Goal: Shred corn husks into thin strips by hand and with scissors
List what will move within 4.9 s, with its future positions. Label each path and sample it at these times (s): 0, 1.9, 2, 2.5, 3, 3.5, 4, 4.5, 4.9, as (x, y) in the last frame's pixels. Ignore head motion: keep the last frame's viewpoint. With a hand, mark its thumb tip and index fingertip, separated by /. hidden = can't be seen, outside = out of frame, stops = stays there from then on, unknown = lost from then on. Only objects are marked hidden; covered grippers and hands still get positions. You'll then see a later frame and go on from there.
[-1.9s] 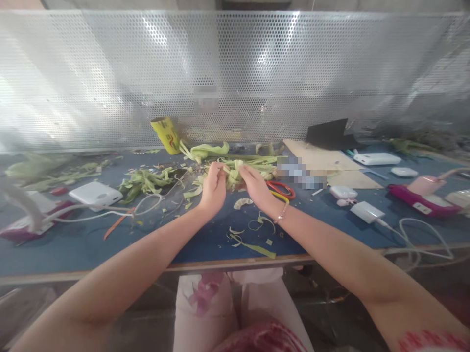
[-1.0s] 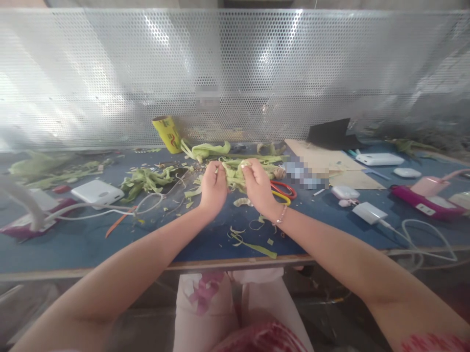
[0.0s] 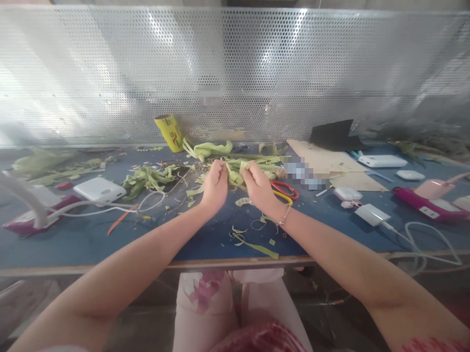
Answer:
knotted corn husk strips: (234, 173) (247, 173) (246, 173) (248, 177) (245, 177) (247, 181) (239, 179) (247, 177) (248, 177)
left hand: (225, 167)/(227, 172) (248, 184)/(248, 178) (251, 185)/(248, 184) (240, 180)/(233, 189) (238, 183)/(239, 189) (243, 184)/(245, 181) (234, 172)/(235, 181) (238, 177)/(240, 181) (238, 176)/(241, 179)

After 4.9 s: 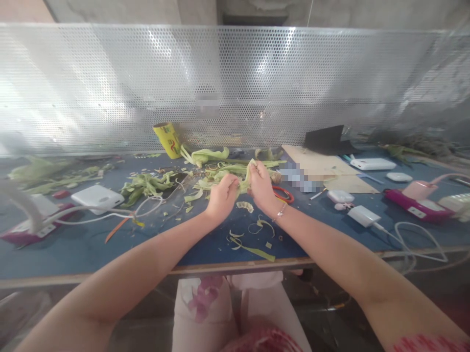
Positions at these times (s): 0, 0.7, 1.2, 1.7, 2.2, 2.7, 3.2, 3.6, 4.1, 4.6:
knotted corn husk strips: (245, 182) (234, 179) (235, 181) (235, 180) (236, 181) (236, 183) (235, 186) (238, 179) stops
left hand: (235, 182)/(239, 185) (228, 174)/(226, 174) (234, 181)/(222, 172) (233, 180)/(222, 171) (232, 182)/(223, 170) (233, 183)/(226, 174) (231, 176)/(225, 171) (236, 175)/(234, 180) (239, 183)/(233, 185) (236, 187)/(234, 185)
right hand: (250, 163)/(250, 171) (239, 175)/(245, 169) (237, 182)/(243, 182) (238, 181)/(244, 185) (242, 184)/(243, 186) (241, 187)/(247, 191) (236, 194)/(241, 190) (239, 181)/(245, 186) (240, 184)/(247, 191) (244, 189)/(247, 194)

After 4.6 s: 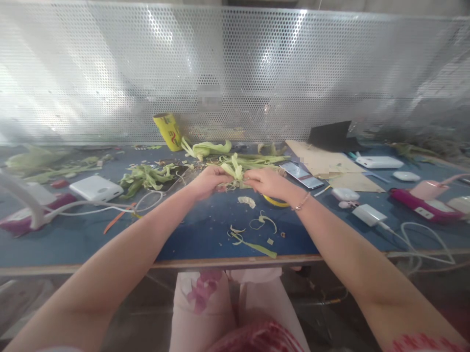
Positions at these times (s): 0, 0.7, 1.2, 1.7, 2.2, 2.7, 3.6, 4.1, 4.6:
knotted corn husk strips: (237, 174) (240, 180) (240, 172) (240, 175) (238, 177) (239, 179) (239, 178) (238, 181) (238, 184)
left hand: (237, 182)/(236, 179) (239, 181)/(234, 182) (240, 174)/(237, 181) (238, 179)/(228, 188) (234, 185)/(223, 189) (237, 186)/(234, 189) (242, 182)/(232, 180) (240, 191)/(233, 178) (239, 195)/(235, 182)
right hand: (246, 183)/(249, 189) (244, 181)/(243, 172) (245, 175)/(251, 177) (245, 178)/(246, 180) (249, 181)/(243, 181) (250, 184)/(246, 184) (243, 181)/(245, 186) (243, 185)/(245, 188) (243, 188)/(249, 192)

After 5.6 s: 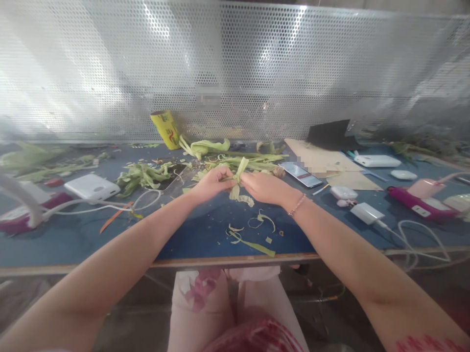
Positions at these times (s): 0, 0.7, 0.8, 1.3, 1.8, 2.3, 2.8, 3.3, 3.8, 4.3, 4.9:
knotted corn husk strips: (237, 180) (236, 179) (236, 178) (241, 178) (243, 180) (245, 178) (236, 169) (230, 176) (230, 176) (231, 176) (238, 173)
left hand: (238, 183)/(231, 183) (238, 185)/(231, 182) (237, 182)/(231, 181) (238, 184)/(235, 191) (236, 187)/(233, 192) (240, 188)/(231, 193) (235, 175)/(231, 180) (236, 168)/(235, 177) (233, 170)/(228, 181) (233, 170)/(227, 180) (240, 179)/(240, 179)
right hand: (243, 184)/(245, 187) (241, 186)/(243, 187) (239, 184)/(241, 186) (242, 170)/(245, 173) (243, 172)/(246, 177) (243, 167)/(248, 173) (238, 176)/(248, 182) (237, 182)/(240, 187) (233, 189)/(235, 192) (235, 189)/(235, 189) (241, 170)/(244, 170)

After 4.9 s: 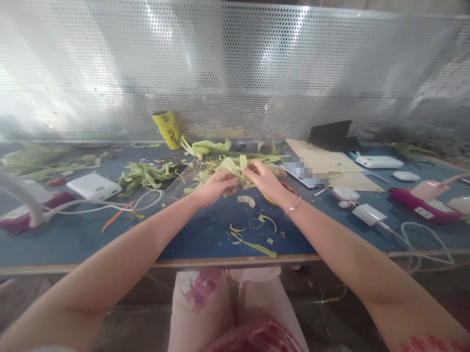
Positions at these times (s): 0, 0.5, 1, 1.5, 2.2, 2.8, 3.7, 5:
knotted corn husk strips: (239, 173) (240, 172) (239, 172) (239, 172) (242, 171) (237, 169) (231, 165) (232, 185)
left hand: (241, 179)/(242, 179) (237, 170)/(234, 178) (237, 168)/(236, 173) (236, 165)/(235, 184) (234, 168)/(235, 176) (231, 163)/(227, 165) (230, 163)/(230, 159) (233, 178)/(238, 177)
right hand: (243, 170)/(245, 170) (247, 166)/(249, 170) (244, 162)/(246, 170) (242, 162)/(245, 168) (247, 160)/(249, 164) (242, 169)/(249, 166) (233, 178)/(237, 171) (236, 177)/(231, 180)

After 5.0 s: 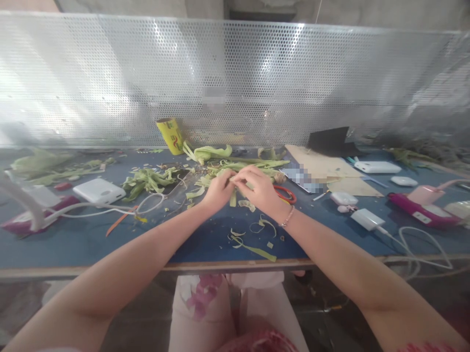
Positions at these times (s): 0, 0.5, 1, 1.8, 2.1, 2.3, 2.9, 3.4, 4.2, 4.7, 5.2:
knotted corn husk strips: (234, 190) (227, 176) (214, 174) (230, 199) stops
short wide corn husk piece: hidden (250, 185) (250, 186) (245, 178) (238, 181) (246, 179) (259, 182) (257, 184) (241, 189) (243, 189) (242, 184)
left hand: (234, 183)/(239, 182) (232, 169)/(228, 171) (218, 159)/(216, 169) (235, 185)/(230, 171) (238, 183)/(232, 189) (228, 178)/(231, 176) (214, 179)/(216, 180) (220, 178)/(221, 178) (241, 179)/(239, 178) (240, 184)/(238, 184) (237, 180)/(238, 179)
right hand: (237, 182)/(233, 185) (258, 169)/(254, 167) (254, 182)/(253, 177) (251, 179)/(247, 165) (244, 183)/(240, 173) (255, 176)/(251, 171) (277, 176)/(270, 166) (257, 191)/(252, 182) (241, 188)/(240, 181) (243, 182)/(243, 179) (243, 179)/(239, 177)

